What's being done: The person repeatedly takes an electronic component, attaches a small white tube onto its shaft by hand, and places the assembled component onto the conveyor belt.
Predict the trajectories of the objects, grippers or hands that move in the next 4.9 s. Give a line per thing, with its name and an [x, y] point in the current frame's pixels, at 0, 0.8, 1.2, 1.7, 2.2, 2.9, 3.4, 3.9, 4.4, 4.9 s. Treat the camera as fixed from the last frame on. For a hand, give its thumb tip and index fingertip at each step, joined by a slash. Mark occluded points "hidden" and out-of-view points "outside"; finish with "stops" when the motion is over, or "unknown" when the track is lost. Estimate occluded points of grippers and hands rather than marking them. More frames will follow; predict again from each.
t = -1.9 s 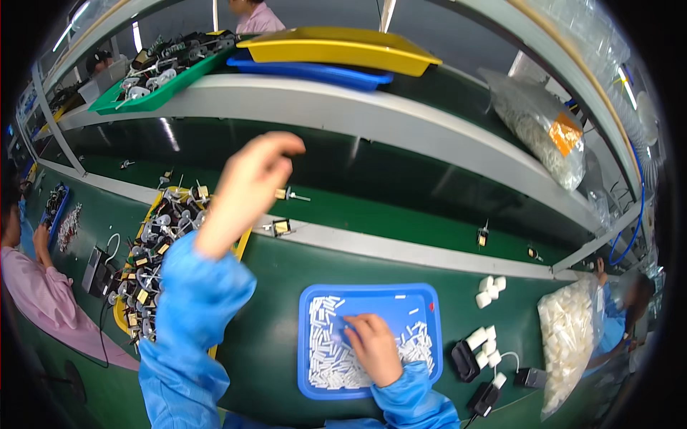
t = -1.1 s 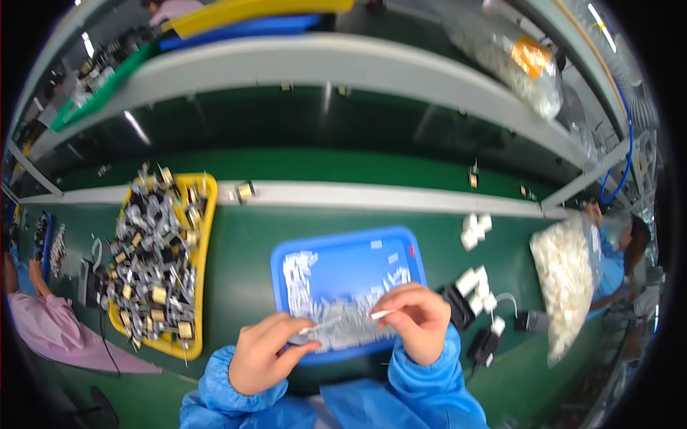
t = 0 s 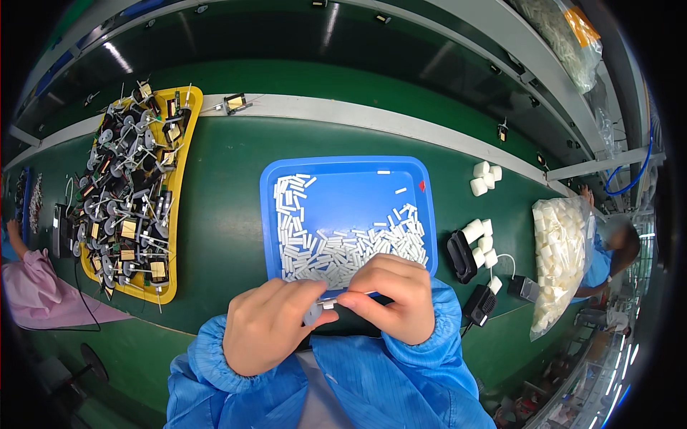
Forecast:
black and yellow component with shaft: [312, 312] [290, 69] [468, 95] stops
black and yellow component with shaft: [234, 103] [234, 108] [234, 110] [238, 309] [237, 315] [280, 251] [305, 260] [365, 192] [338, 71] [338, 71]
black and yellow component with shaft: hidden [164, 79] [164, 79] [164, 79] [164, 79] [164, 79] [164, 79] [164, 79] [201, 86] [250, 98]
small white tube: [330, 305] [306, 68] [322, 60] stops
small white tube: hidden hidden hidden [368, 272] [363, 259] [368, 219] [329, 248] [384, 187] [420, 92] [420, 92]
left hand: [329, 316]/[317, 281] [284, 83]/[282, 51] [227, 128]/[228, 107] [270, 307]/[249, 305] [281, 270]/[284, 252] [301, 288]/[299, 254] [320, 295]/[318, 253] [339, 226]/[352, 206] [283, 96]/[276, 55] [268, 112]/[252, 84]
right hand: [341, 299]/[350, 289] [362, 220]/[360, 212] [344, 240]/[339, 231] [355, 266]/[355, 253] [371, 252]/[372, 231] [364, 245]/[361, 229] [336, 266]/[337, 261] [371, 216]/[378, 189] [373, 221]/[371, 210] [357, 241]/[354, 231]

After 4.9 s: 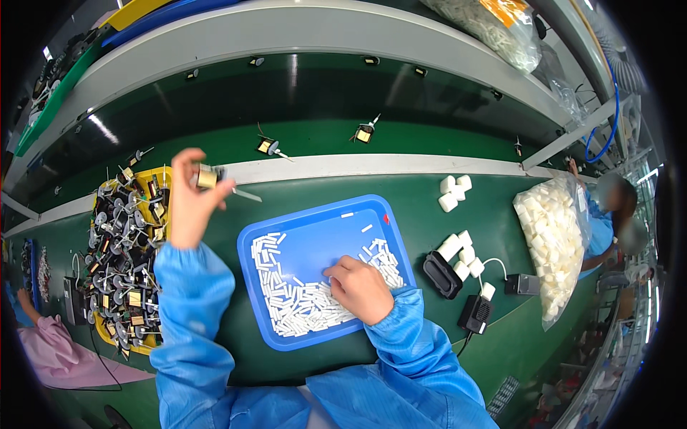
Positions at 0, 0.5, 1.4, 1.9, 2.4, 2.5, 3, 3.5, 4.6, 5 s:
black and yellow component with shaft: [209, 177] [243, 315] [261, 313] [263, 210] [232, 146] stops
black and yellow component with shaft: [136, 157] [136, 157] [136, 157] [136, 157] [182, 146] [196, 147] [242, 223] [290, 309] [304, 293] [224, 145]
small white tube: hidden hidden [290, 297] [292, 206] [249, 143] stops
small white tube: hidden hidden hidden hidden hidden hidden [329, 259] [325, 287] [325, 286] [237, 141]
left hand: [229, 184]/[210, 162] [260, 315]/[248, 297] [292, 327]/[272, 309] [293, 222]/[284, 209] [194, 148]/[193, 132] [199, 149]/[196, 141] [250, 223]/[256, 217] [297, 318]/[307, 296] [307, 298]/[309, 253] [236, 148]/[227, 140]
right hand: [334, 282]/[330, 273] [327, 286]/[320, 279] [316, 304]/[314, 297] [345, 253]/[348, 228] [324, 265]/[318, 256] [316, 270]/[307, 260] [325, 272]/[315, 261] [333, 287]/[324, 275] [312, 287]/[317, 280] [351, 263]/[351, 244]

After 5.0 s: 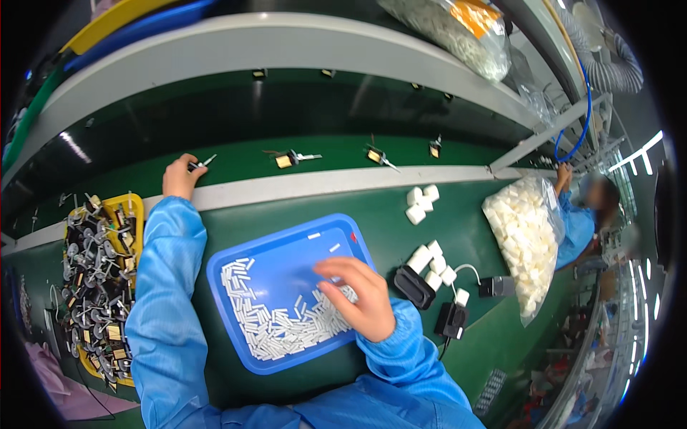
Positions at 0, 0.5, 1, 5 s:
black and yellow component with shaft: [194, 166] [322, 181] stops
small white tube: [207, 162] [339, 168] stops
left hand: [207, 170]/[198, 161] [138, 251]/[119, 185] unknown

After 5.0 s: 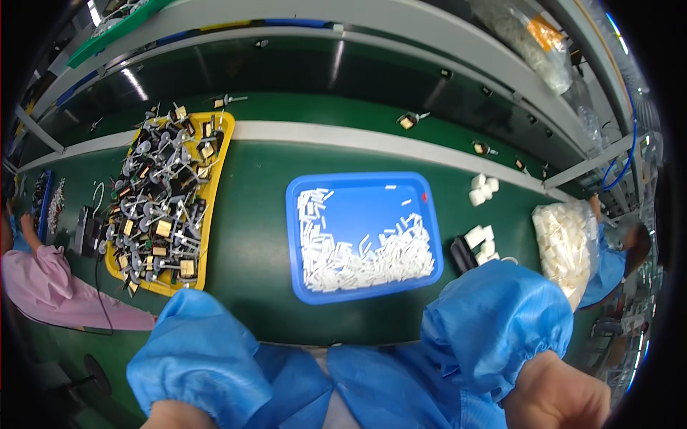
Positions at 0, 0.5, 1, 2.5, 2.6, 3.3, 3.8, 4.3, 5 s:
black and yellow component with shaft: [222, 102] [222, 102] [222, 102] [222, 102] [222, 102] [222, 102] [312, 119] [284, 229] [310, 275]
small white tube: hidden hidden hidden hidden hidden hidden hidden [371, 212] [377, 244]

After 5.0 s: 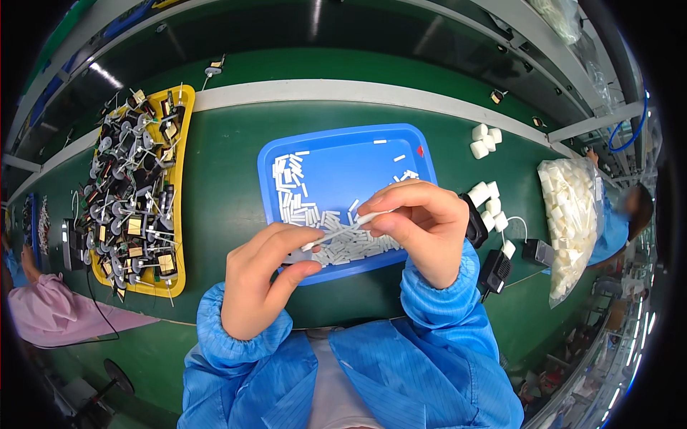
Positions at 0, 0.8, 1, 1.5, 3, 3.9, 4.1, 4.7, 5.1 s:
black and yellow component with shaft: [294, 254] [338, 223] [336, 100] [445, 74] stops
black and yellow component with shaft: [214, 69] [214, 69] [214, 69] hidden [313, 210] [335, 148] [339, 143] [341, 53] [341, 53]
black and yellow component with shaft: hidden hidden hidden hidden [182, 73] [182, 73] [182, 73] [182, 73] [211, 73]
small white tube: [367, 218] [353, 203] [351, 96] [392, 58] stops
small white tube: hidden hidden hidden hidden [369, 182] [349, 177] [356, 167] [356, 46] [356, 46]
left hand: [317, 265]/[317, 236] [354, 235]/[343, 200] [343, 116]/[333, 97] [248, 75]/[270, 62] [290, 248]/[321, 222] [320, 210]/[343, 178] [324, 195]/[356, 165] [271, 61]/[268, 47] [215, 80]/[213, 71]
right hand: [371, 224]/[368, 206] [359, 210]/[358, 193] [400, 160]/[414, 125] [362, 181]/[355, 174] [376, 201]/[375, 186] [354, 202]/[363, 196] [362, 189]/[370, 187] [396, 178]/[392, 173] [375, 193]/[369, 186]

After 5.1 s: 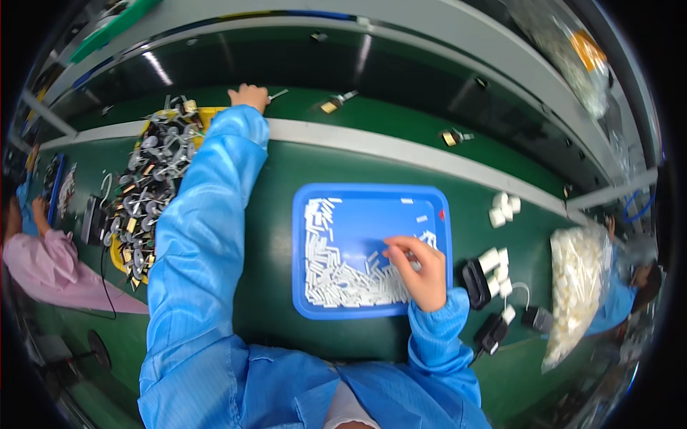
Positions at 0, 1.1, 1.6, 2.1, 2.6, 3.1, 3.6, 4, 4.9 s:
black and yellow component with shaft: [261, 100] [339, 270] [353, 269] [310, 101] [319, 109] stops
black and yellow component with shaft: hidden [217, 129] [217, 129] [217, 129] [215, 117] [273, 210] [313, 251] [315, 268] [352, 274]
small white tube: hidden [405, 249] [369, 261] [320, 97] [330, 97] stops
small white tube: hidden hidden hidden hidden hidden hidden [359, 242] [392, 247] [371, 265]
left hand: [262, 105]/[262, 95] [343, 285]/[351, 260] [354, 275]/[364, 253] [324, 108]/[317, 98] [222, 126]/[215, 109] [279, 221]/[268, 182] [319, 263]/[325, 232] [328, 275]/[334, 250] [360, 278]/[369, 247]
right hand: [395, 249]/[390, 242] [406, 256]/[406, 239] [376, 260]/[378, 256] [407, 238]/[409, 222] [388, 246]/[383, 237] [335, 238]/[332, 226] [364, 247]/[362, 236] [396, 250]/[397, 238] [379, 265]/[383, 252]

